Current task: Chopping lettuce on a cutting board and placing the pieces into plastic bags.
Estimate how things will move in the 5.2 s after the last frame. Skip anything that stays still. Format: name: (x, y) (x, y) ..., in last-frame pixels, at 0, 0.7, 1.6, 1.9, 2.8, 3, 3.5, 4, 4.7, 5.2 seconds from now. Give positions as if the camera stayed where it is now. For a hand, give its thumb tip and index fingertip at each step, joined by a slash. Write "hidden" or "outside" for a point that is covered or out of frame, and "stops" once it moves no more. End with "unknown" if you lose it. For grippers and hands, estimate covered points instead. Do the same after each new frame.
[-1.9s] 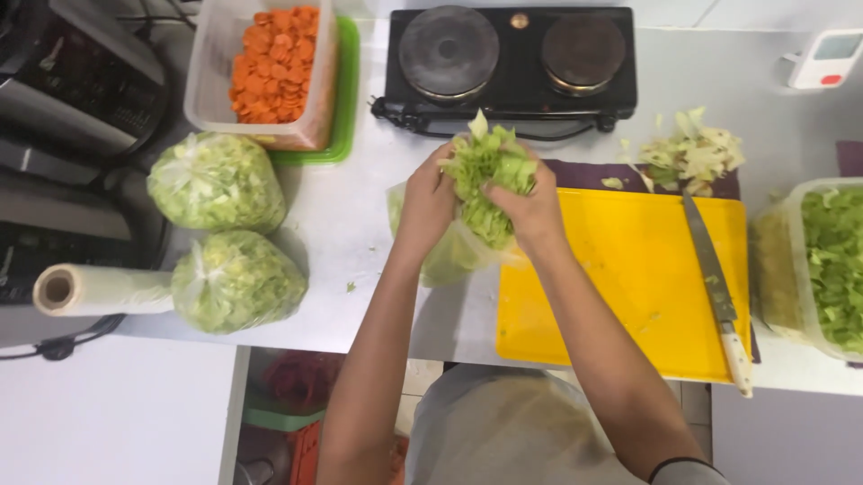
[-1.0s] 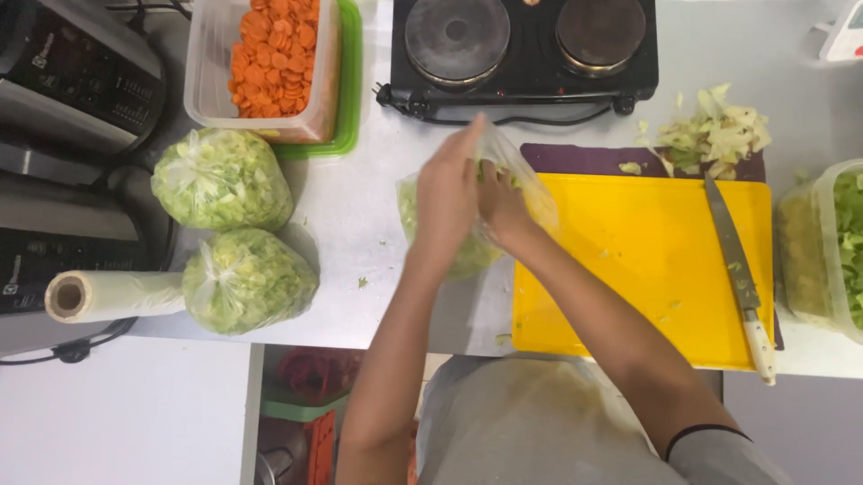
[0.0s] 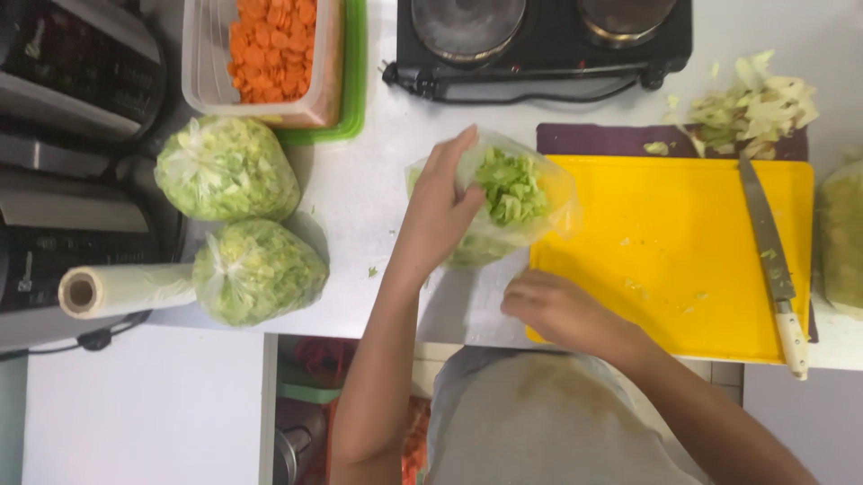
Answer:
clear plastic bag of chopped lettuce: (494, 202) (539, 206) (564, 209) (576, 206) (502, 211) (506, 210) (508, 193) (515, 203) (513, 230) (531, 222)
handful of chopped lettuce: hidden hidden outside outside (589, 179) (583, 163) (524, 153) (510, 180) hidden hidden
left hand: (475, 190)/(472, 126) (502, 206)/(525, 154) (515, 210)/(532, 143) (531, 200)/(547, 133) (533, 133)/(552, 91) (536, 153)/(556, 100) (507, 152)/(504, 88) (467, 187)/(482, 108) (441, 240)/(456, 187) (492, 178)/(499, 165)
right hand: (522, 317)/(516, 310) outside outside outside (593, 165)/(572, 150) (573, 148)/(554, 140) (514, 164)/(515, 129) (494, 202)/(497, 191) (522, 214)/(513, 215) (561, 272)/(531, 265)

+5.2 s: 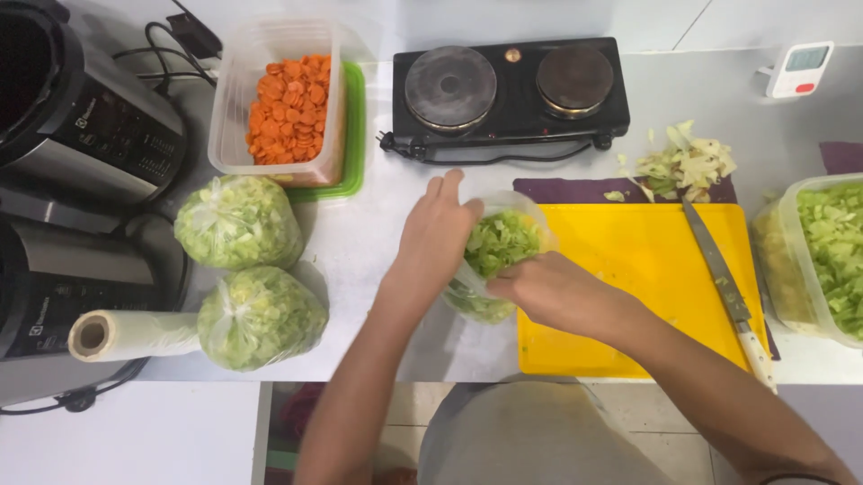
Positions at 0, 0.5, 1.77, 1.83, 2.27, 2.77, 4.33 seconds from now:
clear plastic bag of chopped lettuce: (496, 256) (481, 243) (432, 271) (431, 271) (469, 270) (495, 256) (477, 258)
handful of chopped lettuce: hidden hidden outside outside outside (840, 205) (469, 235)
left hand: (463, 220)/(468, 209) (405, 251)/(423, 223) (357, 278)/(354, 235) (362, 282)/(359, 238) (409, 284)/(411, 238) (452, 253)/(447, 184) (448, 274)/(434, 185)
right hand: (524, 298)/(498, 293) (585, 251)/(566, 254) outside outside outside (807, 198)/(784, 164) (467, 241)/(479, 198)

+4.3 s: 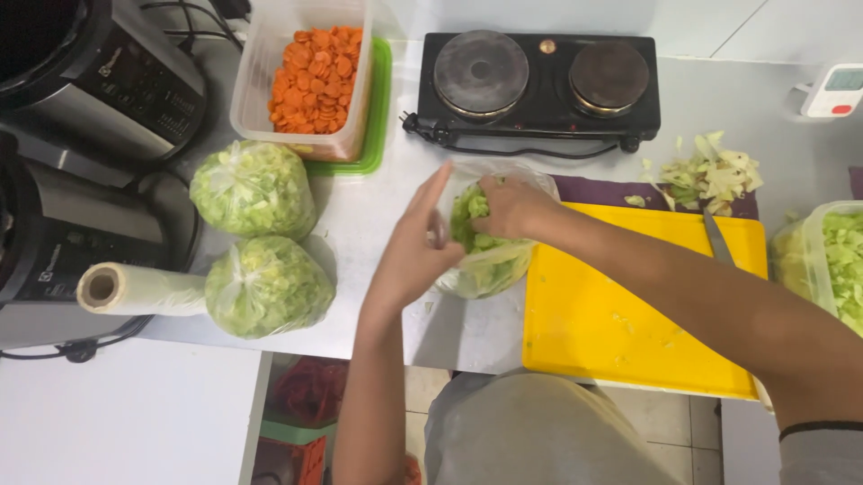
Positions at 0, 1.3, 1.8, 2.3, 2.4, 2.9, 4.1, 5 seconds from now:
clear plastic bag of chopped lettuce: (485, 240) hidden (433, 251) (483, 246) (501, 243) (511, 246) (488, 240) (487, 256)
handful of chopped lettuce: hidden hidden outside outside outside (833, 158) (473, 231) hidden
right hand: (472, 224)/(487, 181) outside outside outside outside (792, 180)/(816, 112) (474, 255)/(473, 199) (566, 286)/(548, 270)

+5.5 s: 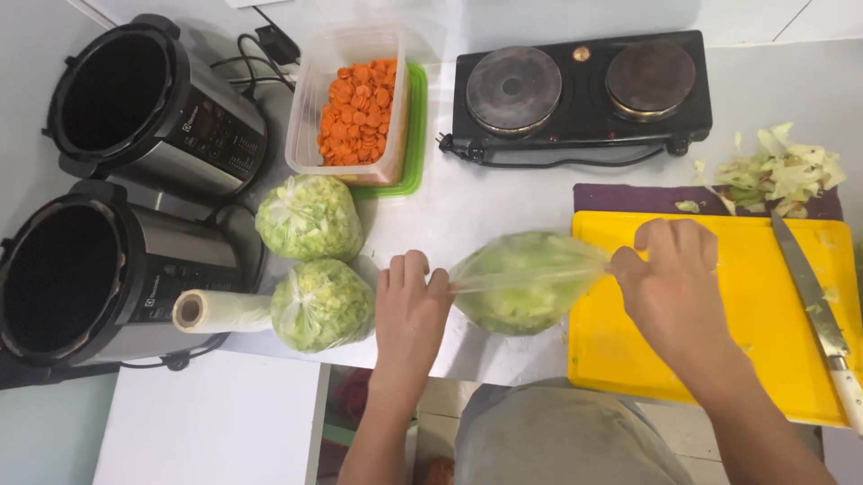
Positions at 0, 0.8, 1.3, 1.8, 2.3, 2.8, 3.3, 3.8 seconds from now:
left hand: (453, 290)/(441, 286) (440, 259)/(462, 282) (472, 272)/(481, 272) (521, 284)/(505, 279) (485, 269)/(493, 270) (497, 283)/(502, 261) (487, 273)/(517, 279) (499, 266)/(500, 274)
right hand: (621, 276)/(620, 263) (560, 274)/(556, 280) (533, 267)/(527, 260) (524, 271)/(527, 264) (518, 284)/(521, 274) (526, 274)/(524, 265) (529, 261)/(534, 255) (522, 278)/(519, 266)

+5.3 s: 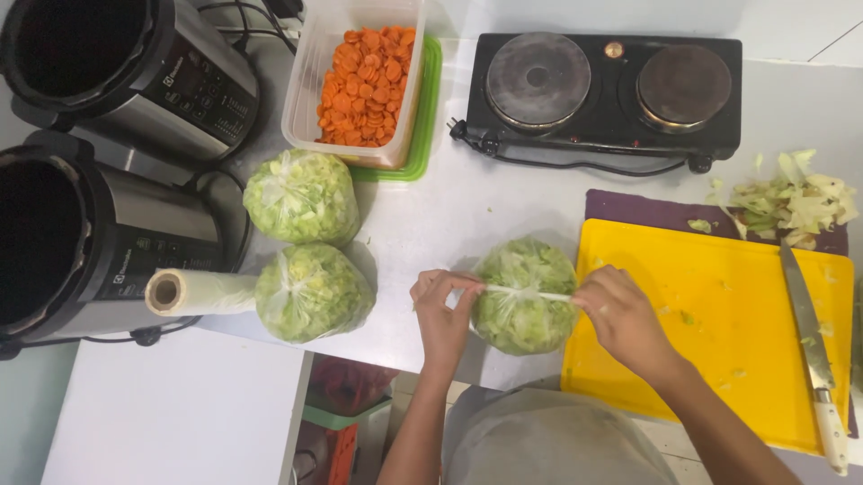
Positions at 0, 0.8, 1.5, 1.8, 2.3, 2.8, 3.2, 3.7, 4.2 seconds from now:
clear plastic bag of chopped lettuce: (523, 298) (532, 300) (528, 297) (530, 294) (529, 295) (527, 294) (523, 292) (522, 293) (392, 230)
left hand: (482, 288)/(477, 290) (530, 291)/(525, 285) (530, 289)/(530, 278) (532, 285)/(528, 278) (532, 285)/(528, 280) (530, 284)/(527, 280) (507, 273)/(505, 273) (510, 353)/(471, 288) (411, 294)/(356, 272)
right hand: (582, 309)/(576, 307) (545, 278)/(547, 272) (546, 289)/(546, 282) (543, 287)/(547, 279) (544, 288)/(544, 271) (535, 295)/(536, 281) (540, 296)/(542, 292) (564, 284)/(561, 256) (432, 213)/(428, 194)

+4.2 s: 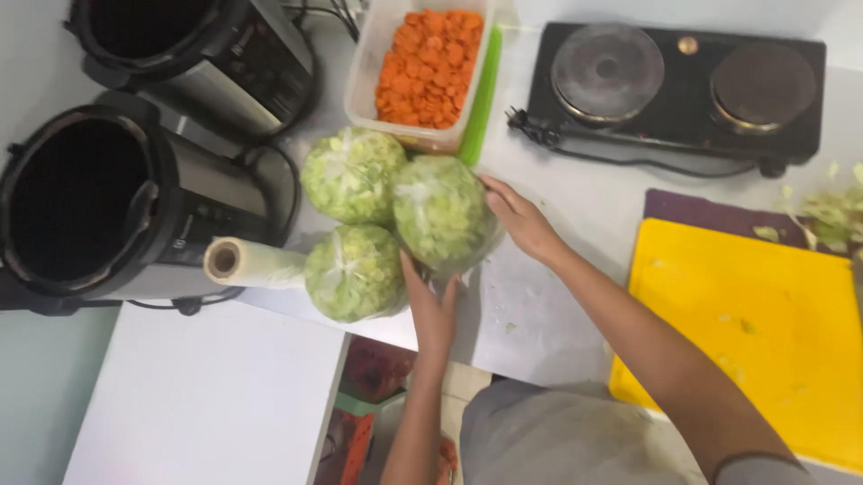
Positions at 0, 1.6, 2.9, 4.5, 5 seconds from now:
clear plastic bag of chopped lettuce: (442, 213) (461, 201) stops
roll of plastic bags: (255, 264) (379, 312) (535, 347) (280, 243) (280, 243)
empty clear plastic bag: hidden hidden (728, 322) (631, 353) outside
left hand: (456, 278)/(402, 251) (345, 324)/(355, 270) (527, 339)/(554, 307) (276, 326)/(240, 315) outside/(551, 437)
right hand: (488, 199)/(482, 180) (601, 289)/(611, 254) (753, 321)/(747, 248) (785, 442)/(747, 417) outside

